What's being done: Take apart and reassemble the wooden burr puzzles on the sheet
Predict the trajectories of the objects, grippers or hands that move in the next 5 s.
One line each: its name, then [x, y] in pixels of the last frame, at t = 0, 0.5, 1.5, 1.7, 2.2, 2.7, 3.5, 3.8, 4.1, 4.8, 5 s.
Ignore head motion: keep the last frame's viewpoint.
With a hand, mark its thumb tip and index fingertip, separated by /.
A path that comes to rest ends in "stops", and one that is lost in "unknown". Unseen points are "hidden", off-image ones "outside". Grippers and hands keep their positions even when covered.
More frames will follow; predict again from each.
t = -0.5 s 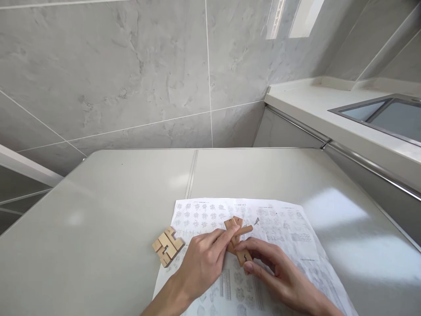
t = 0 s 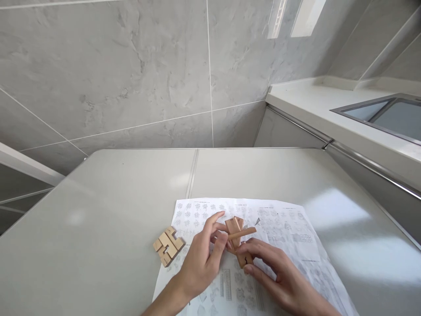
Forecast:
brown flat-slat wooden burr puzzle: [239, 238] [237, 242] [231, 239] [232, 238] [237, 238] [236, 243] [240, 248] [247, 235] [282, 206] [291, 203] [293, 201]
left hand: [226, 232]/[228, 212] [229, 226]/[232, 245] [220, 219]/[219, 239] [221, 221]/[221, 240] [225, 226]/[229, 238] [232, 233]/[237, 238] [231, 232]/[234, 240] [220, 224]/[226, 225] [227, 233]/[231, 236] [232, 239]/[236, 243] [233, 239]/[237, 244]
right hand: [246, 264]/[235, 260] [244, 273]/[229, 268] [243, 243]/[246, 220] [255, 237]/[254, 216] [250, 249]/[245, 222] [242, 264]/[238, 233] [240, 275]/[240, 234] [249, 255]/[250, 224] [275, 215]/[287, 202] [284, 208]/[300, 200] [286, 207]/[302, 198]

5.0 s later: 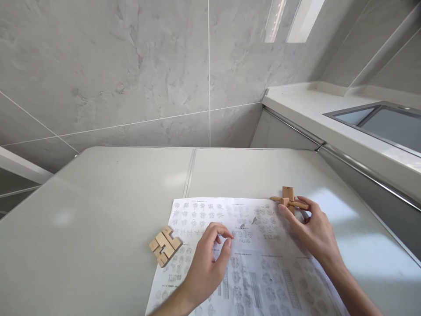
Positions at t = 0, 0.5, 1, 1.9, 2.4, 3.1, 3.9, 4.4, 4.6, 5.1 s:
pale square-bar wooden burr puzzle: [165, 246] [165, 246] [169, 248] [225, 248] [225, 248] [228, 250] [230, 258] stops
left hand: [231, 238]/[234, 243] [231, 239]/[234, 243] [183, 245]/[175, 226] [239, 266]/[235, 234] [221, 276]/[219, 237] [233, 270]/[228, 233] [244, 293]/[235, 245] [246, 294]/[234, 247] stops
right hand: [282, 206]/[297, 198] [284, 204]/[299, 197] [269, 242]/[261, 242] [254, 248]/[247, 253] [234, 265]/[237, 257] [247, 258]/[236, 249] stops

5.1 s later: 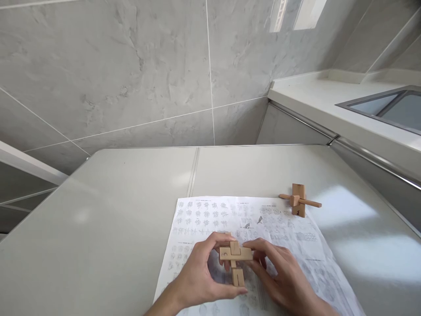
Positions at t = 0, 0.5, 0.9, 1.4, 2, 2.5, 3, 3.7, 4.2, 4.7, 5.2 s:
pale square-bar wooden burr puzzle: [236, 260] [215, 232] [219, 235] [220, 234] [230, 247] [235, 260] [238, 259] [239, 269] [242, 250] [270, 211] [274, 207]
left hand: [250, 297]/[237, 249] [229, 249]/[214, 221] [233, 252]/[219, 223] [234, 253]/[221, 225] [246, 273]/[234, 238] [254, 297]/[241, 248] [253, 296]/[239, 244] [249, 304]/[242, 250] [246, 283]/[236, 231] [233, 251]/[230, 228] [232, 251]/[232, 230]
right hand: [252, 256]/[243, 249] [242, 265]/[233, 253] [239, 263]/[228, 236] [251, 258]/[242, 234] [249, 258]/[236, 243] [245, 265]/[231, 256] [250, 258]/[239, 249] [249, 258]/[254, 284] [251, 246]/[252, 274] [272, 217]/[267, 226] [278, 210]/[276, 218]

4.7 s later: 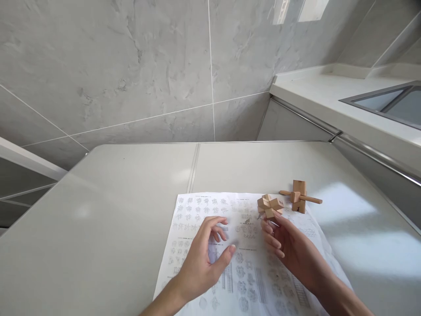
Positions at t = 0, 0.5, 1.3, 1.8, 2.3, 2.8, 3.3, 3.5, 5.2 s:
brown flat-slat wooden burr puzzle: [299, 197] [299, 197] [299, 197] [299, 197] [299, 197] [299, 197] [299, 197] [299, 197] [269, 207]
pale square-bar wooden burr puzzle: [270, 207] [274, 203] [273, 198] stops
left hand: [232, 246]/[230, 224] [231, 246]/[231, 226] [232, 247]/[234, 232] [231, 245]/[235, 239] [217, 229]/[220, 226] [194, 214]/[197, 199] [193, 215]/[198, 203] [192, 214]/[197, 202] [215, 245]/[211, 215]
right hand: [272, 212]/[267, 221] [278, 206]/[276, 214] [268, 214]/[264, 219] [267, 215]/[264, 222] [265, 217]/[270, 230] [267, 221]/[267, 233] [266, 225]/[266, 236] [279, 211]/[272, 223] [278, 216]/[277, 247]

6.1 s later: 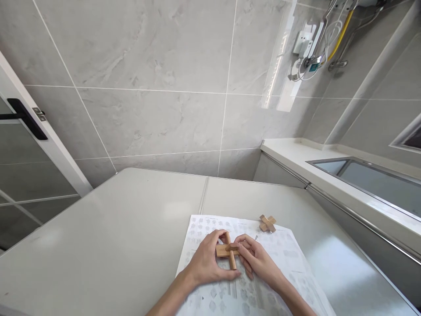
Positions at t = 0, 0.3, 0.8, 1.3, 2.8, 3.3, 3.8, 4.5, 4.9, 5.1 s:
brown flat-slat wooden burr puzzle: [228, 250] [228, 249] [230, 249] [231, 248] [229, 243] [228, 246] [227, 246] [227, 243] [222, 237] [222, 239]
left hand: [239, 278]/[231, 238] [240, 277]/[231, 238] [243, 284]/[232, 235] [243, 276]/[233, 232] [235, 262]/[233, 232] [235, 267]/[232, 236] [232, 263]/[229, 232] [233, 260]/[224, 224] [225, 246]/[216, 219] [227, 246]/[218, 220]
right hand: [236, 241]/[234, 248] [237, 242]/[235, 251] [238, 239]/[240, 248] [240, 239]/[241, 249] [241, 244]/[238, 244] [239, 247]/[234, 244] [239, 245]/[232, 247] [249, 233]/[238, 231] [233, 261]/[232, 234] [232, 261]/[229, 236]

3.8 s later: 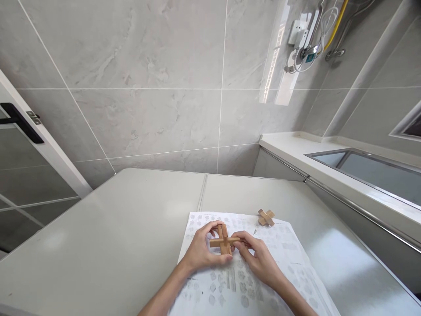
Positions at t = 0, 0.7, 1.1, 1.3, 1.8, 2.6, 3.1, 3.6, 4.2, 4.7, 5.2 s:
brown flat-slat wooden burr puzzle: [225, 241] [224, 238] [219, 233] [220, 235] [223, 238] [226, 239] [226, 239] [226, 239] [228, 241] stops
left hand: [229, 258]/[226, 228] [230, 255]/[221, 220] [223, 241]/[214, 215] [224, 242]/[216, 216] [228, 251]/[222, 223] [232, 242]/[233, 232] [233, 242]/[232, 236] [231, 240]/[233, 237] [231, 242]/[234, 243] stops
right hand: [236, 241]/[230, 242] [246, 228]/[236, 226] [231, 256]/[230, 230] [231, 256]/[227, 232] [237, 236]/[230, 233] [237, 238]/[235, 241] [237, 238]/[236, 241] [235, 237]/[235, 243] [232, 241]/[232, 244] stops

